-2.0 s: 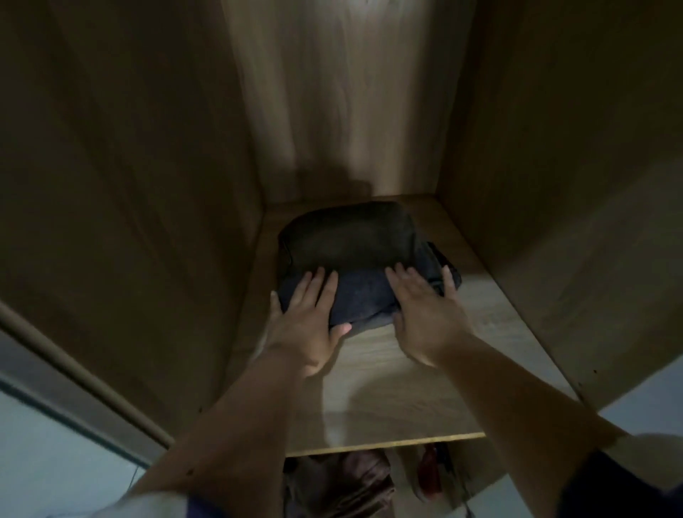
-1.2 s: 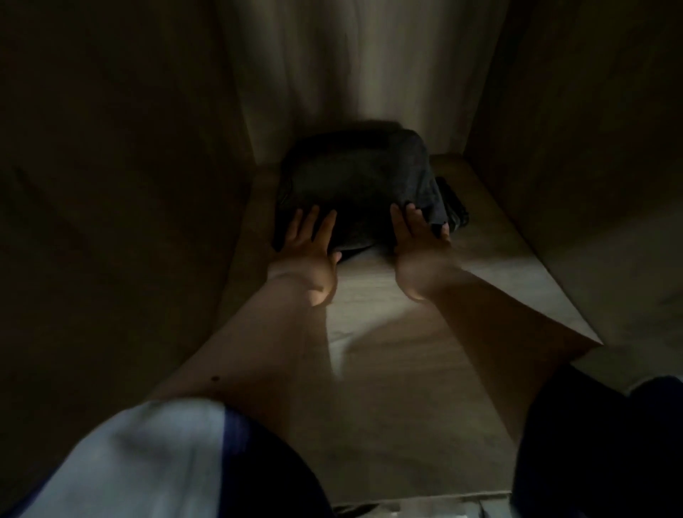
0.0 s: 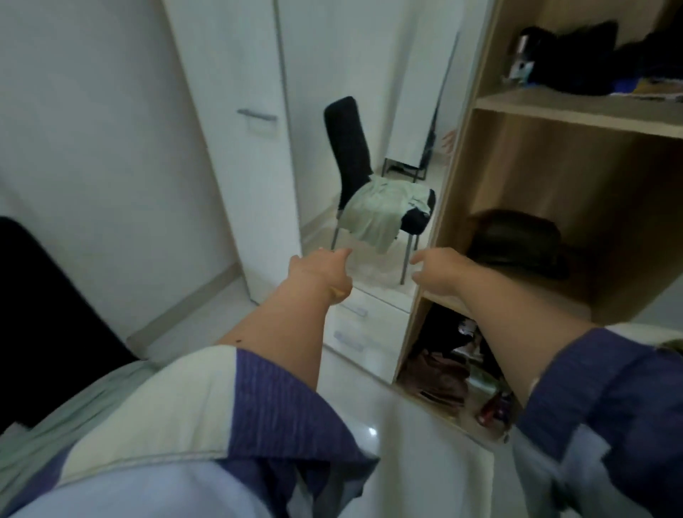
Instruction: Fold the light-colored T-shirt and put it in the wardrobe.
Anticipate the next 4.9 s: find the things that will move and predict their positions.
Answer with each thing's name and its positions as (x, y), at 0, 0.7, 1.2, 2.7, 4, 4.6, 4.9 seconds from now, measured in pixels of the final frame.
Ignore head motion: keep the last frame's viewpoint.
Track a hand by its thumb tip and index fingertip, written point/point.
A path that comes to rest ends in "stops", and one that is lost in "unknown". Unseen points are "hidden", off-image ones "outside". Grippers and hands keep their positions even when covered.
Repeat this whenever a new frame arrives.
light green Nevada T-shirt: (64, 427) (64, 427) (64, 427) (37, 430) outside outside outside
left hand: (345, 273)/(348, 243) outside outside outside unknown
right hand: (416, 270)/(410, 257) outside outside outside outside outside outside

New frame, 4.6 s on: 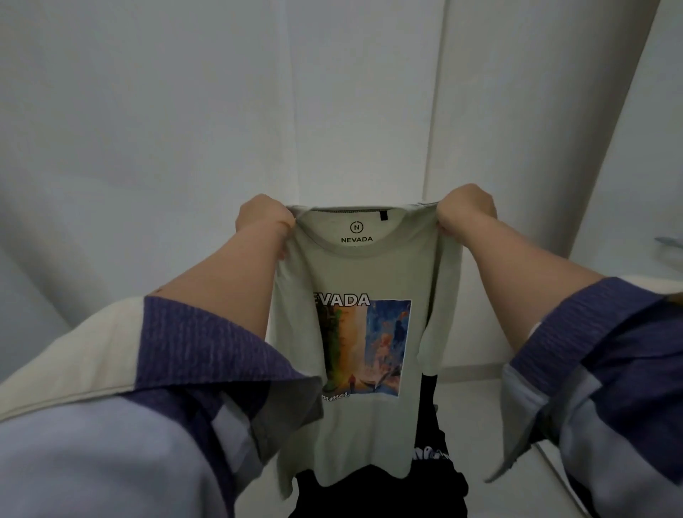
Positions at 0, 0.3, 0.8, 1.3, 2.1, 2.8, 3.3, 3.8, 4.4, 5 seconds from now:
light green Nevada T-shirt: (361, 342) (361, 335) (353, 326) (360, 336) (367, 305) (380, 483) outside outside outside outside
left hand: (277, 224)/(282, 233) (274, 207)/(287, 212) (290, 179)/(301, 185) (308, 200)/(320, 207) (337, 220)/(350, 226) (325, 457)/(340, 473) (333, 469)/(345, 467) (336, 412)/(335, 418) (347, 418)/(337, 422) (364, 433)/(355, 421)
right hand: (450, 217)/(450, 217) (451, 203)/(448, 209) (448, 189)/(437, 184) (413, 200)/(395, 200) (404, 215)/(395, 217) (418, 450)/(406, 443) (409, 462)/(399, 463) (400, 425)/(398, 432) (375, 416)/(384, 407) (357, 410)/(366, 417)

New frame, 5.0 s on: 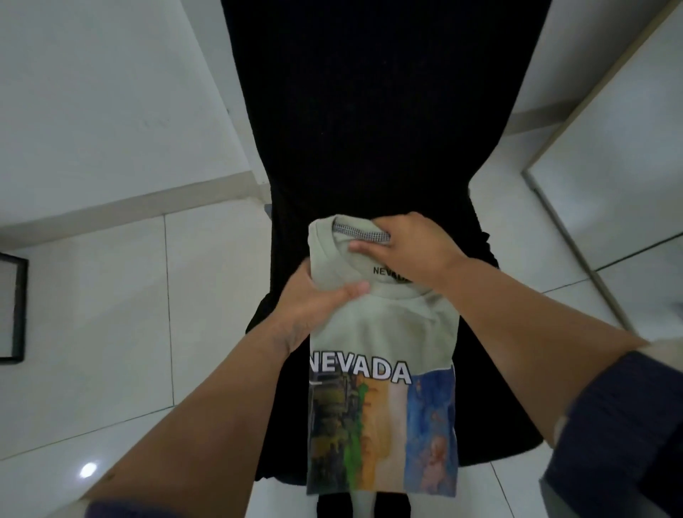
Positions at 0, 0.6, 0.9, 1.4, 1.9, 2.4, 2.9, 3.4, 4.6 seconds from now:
light green Nevada T-shirt: (382, 361) hidden hidden hidden hidden hidden outside outside hidden
left hand: (366, 283)/(341, 256) (425, 88)/(433, 104) unknown

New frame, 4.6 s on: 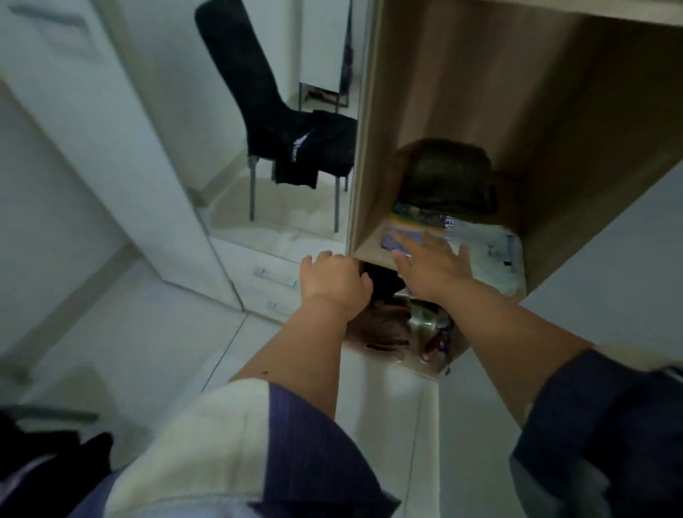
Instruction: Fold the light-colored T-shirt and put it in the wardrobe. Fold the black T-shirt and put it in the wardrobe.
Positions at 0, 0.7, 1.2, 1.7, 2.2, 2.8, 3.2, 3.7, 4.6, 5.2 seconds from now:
black printed T-shirt: (53, 470) (53, 470) (53, 470) outside outside outside outside outside outside outside
left hand: (365, 267)/(351, 265) outside outside outside outside unknown
right hand: (398, 248)/(397, 228) outside outside outside outside unknown

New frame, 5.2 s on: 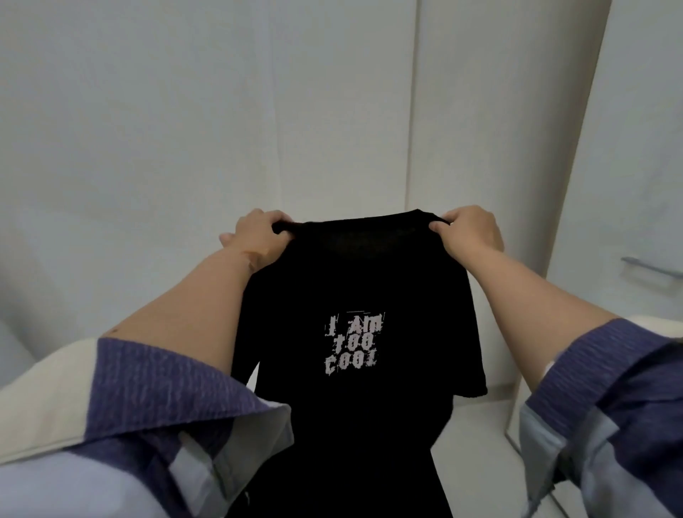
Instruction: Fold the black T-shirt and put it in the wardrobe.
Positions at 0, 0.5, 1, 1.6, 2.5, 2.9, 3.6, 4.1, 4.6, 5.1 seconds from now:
black printed T-shirt: (355, 352) (351, 358) (356, 353) (360, 367) (369, 351) outside outside outside outside outside
left hand: (285, 230)/(296, 226) (256, 243)/(269, 247) (278, 217)/(289, 217) (297, 234)/(319, 238) (327, 274)/(353, 278) (323, 473)/(335, 476) (332, 487)/(338, 497) (326, 464)/(324, 472) (325, 470)/(316, 471) (323, 468)/(323, 460)
right hand: (436, 222)/(434, 227) (431, 239)/(425, 252) (435, 223)/(419, 230) (401, 219)/(381, 233) (402, 261)/(385, 271) (414, 450)/(395, 459) (407, 479)/(408, 491) (397, 468)/(402, 473) (356, 473)/(364, 457) (340, 482)/(344, 473)

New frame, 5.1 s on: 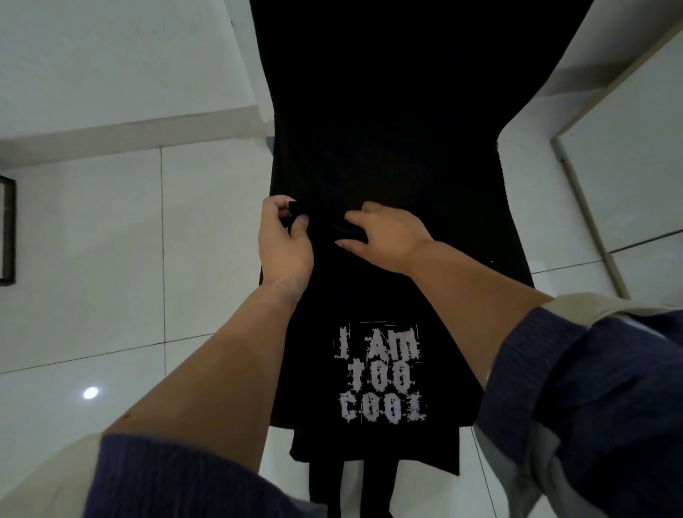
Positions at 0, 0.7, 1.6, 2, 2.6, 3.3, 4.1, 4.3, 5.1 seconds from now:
black printed T-shirt: (376, 342) (400, 296) (593, 114) hidden hidden hidden outside outside outside
left hand: (298, 215)/(296, 202) (376, 291)/(342, 275) outside unknown
right hand: (334, 236)/(341, 216) (440, 159)/(455, 150) outside unknown

